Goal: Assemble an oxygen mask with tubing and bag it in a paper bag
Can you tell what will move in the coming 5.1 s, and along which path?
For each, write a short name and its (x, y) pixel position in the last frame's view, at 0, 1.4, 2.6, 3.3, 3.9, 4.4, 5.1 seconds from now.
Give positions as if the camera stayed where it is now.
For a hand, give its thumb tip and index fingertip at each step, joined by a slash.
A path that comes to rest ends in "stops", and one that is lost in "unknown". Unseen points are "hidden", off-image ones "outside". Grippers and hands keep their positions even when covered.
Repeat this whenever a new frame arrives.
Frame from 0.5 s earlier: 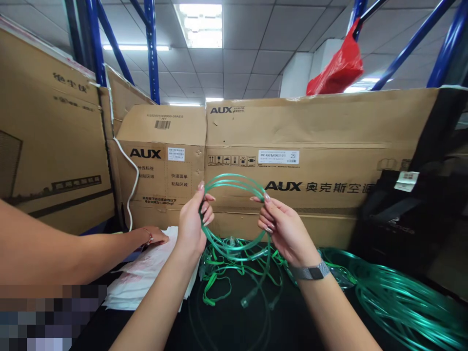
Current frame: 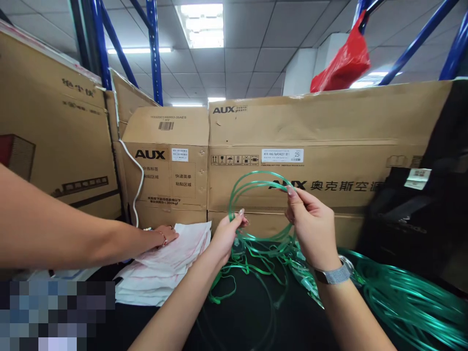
coiled green oxygen tubing: (262, 208) (244, 217) hidden (435, 319) (435, 319) (435, 319) hidden
clear oxygen mask with green strap: (240, 253) (240, 253) (240, 253) (240, 253) (240, 252) (251, 290) (244, 288)
left hand: (246, 209)/(246, 221) (234, 211)/(231, 205) (229, 264)/(234, 260) (229, 285)/(233, 271) (235, 286)/(236, 264) (241, 277)/(237, 259) (234, 280)/(236, 261)
right hand: (287, 189)/(279, 190) (255, 210)/(255, 183) unknown

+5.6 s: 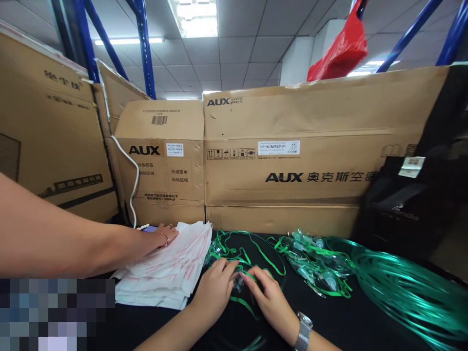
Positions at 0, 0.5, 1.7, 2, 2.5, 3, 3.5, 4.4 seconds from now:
clear oxygen mask with green strap: (238, 280) (243, 285) (239, 282) (243, 284) (238, 281) (230, 273) (234, 270) (246, 281)
left hand: (232, 274)/(240, 263) (242, 278)/(248, 262) (237, 267)/(240, 252) (241, 274)/(245, 255) (235, 262)/(236, 248) (225, 254)/(227, 244) (230, 254)/(229, 249) (249, 283)/(250, 256)
right hand: (243, 275)/(245, 285) (249, 271)/(249, 287) (243, 278)/(242, 278) (246, 275)/(245, 283) (247, 277)/(248, 287) (255, 277)/(255, 285) (247, 283)/(240, 267) (252, 266)/(253, 279)

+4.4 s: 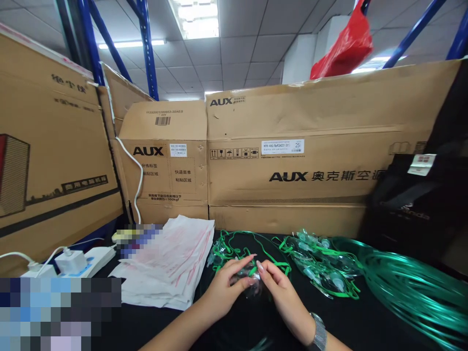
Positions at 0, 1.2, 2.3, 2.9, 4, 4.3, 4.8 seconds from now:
clear oxygen mask with green strap: (252, 282) (247, 280) (233, 270) (228, 268) (238, 284) stops
left hand: (255, 284)/(255, 256) (243, 282)/(256, 263) (235, 273)/(242, 263) (231, 270)/(239, 259) (242, 286)/(250, 274) (242, 285)/(249, 274) (239, 283)/(248, 273)
right hand: (258, 266)/(258, 280) (250, 277)/(250, 292) (251, 279)/(254, 299) (251, 279)/(254, 298) (245, 285)/(249, 298) stops

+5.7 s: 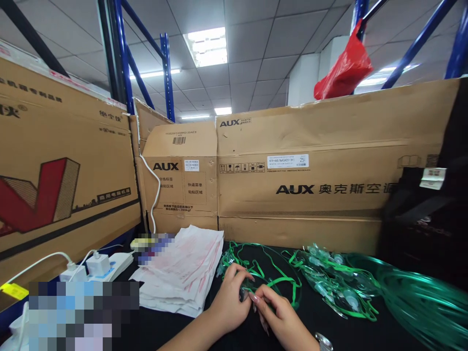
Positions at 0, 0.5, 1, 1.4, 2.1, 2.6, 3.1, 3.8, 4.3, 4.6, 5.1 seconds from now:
clear oxygen mask with green strap: (246, 292) (248, 291) (248, 293) (246, 290) (238, 277) (244, 286) (249, 285) (252, 276) (250, 280) (250, 281) (249, 284)
left hand: (247, 294)/(255, 282) (251, 295)/(258, 278) (252, 297)/(258, 279) (250, 297)/(256, 276) (246, 268)/(247, 270) (245, 265)/(248, 271) (242, 260)/(257, 268) (258, 291)/(245, 266) (256, 288)/(251, 265) (258, 286)/(252, 267) (261, 295)/(254, 272)
right hand: (252, 294)/(256, 307) (253, 292)/(257, 304) (254, 293)/(258, 305) (255, 292)/(258, 306) (268, 274)/(265, 277) (247, 317)/(240, 302) (256, 304)/(247, 296) (270, 272)/(266, 266) (264, 279)/(261, 268) (262, 282)/(261, 272) (262, 284)/(263, 280)

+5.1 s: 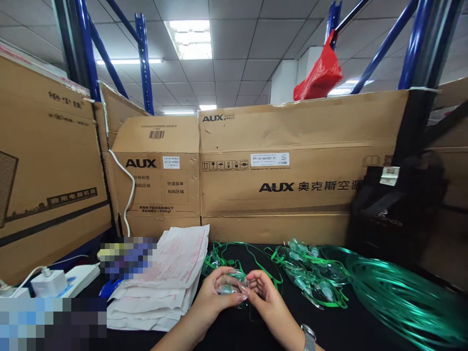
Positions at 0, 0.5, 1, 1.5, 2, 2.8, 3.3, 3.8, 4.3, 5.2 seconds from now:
clear oxygen mask with green strap: (233, 288) (233, 288) (233, 288) (233, 289) (234, 293) (228, 279) (230, 286) (230, 286) (231, 287) (232, 283)
left hand: (245, 298)/(237, 273) (247, 300)/(239, 277) (247, 308)/(240, 277) (248, 307)/(239, 277) (246, 303)/(235, 279) (241, 287)/(229, 268) (240, 283)/(232, 272) (240, 282)/(233, 271) (238, 278)/(234, 274) (232, 268)/(229, 269)
right hand: (245, 286)/(247, 281) (243, 288)/(249, 284) (246, 293)/(248, 282) (246, 289)/(248, 286) (247, 284)/(251, 291) (247, 281)/(243, 278) (242, 288)/(243, 293) (241, 290)/(244, 296) (243, 290)/(245, 295) (254, 275)/(251, 273)

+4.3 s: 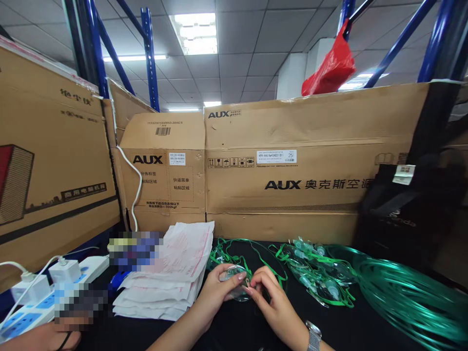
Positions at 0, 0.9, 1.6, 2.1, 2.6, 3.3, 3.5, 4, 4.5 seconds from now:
clear oxygen mask with green strap: (236, 282) (237, 278) (243, 281) (244, 289) (247, 284) (254, 279) (253, 281) (276, 256) (305, 253)
left hand: (244, 274)/(239, 269) (237, 264)/(234, 265) (246, 274)/(243, 262) unknown
right hand: (248, 285)/(250, 291) (259, 272)/(256, 270) (253, 273)/(256, 291) (255, 275)/(254, 288) (256, 273)/(256, 287) (259, 270)/(258, 280) (259, 268)/(258, 278) (285, 243)/(280, 249) (312, 241)/(315, 247)

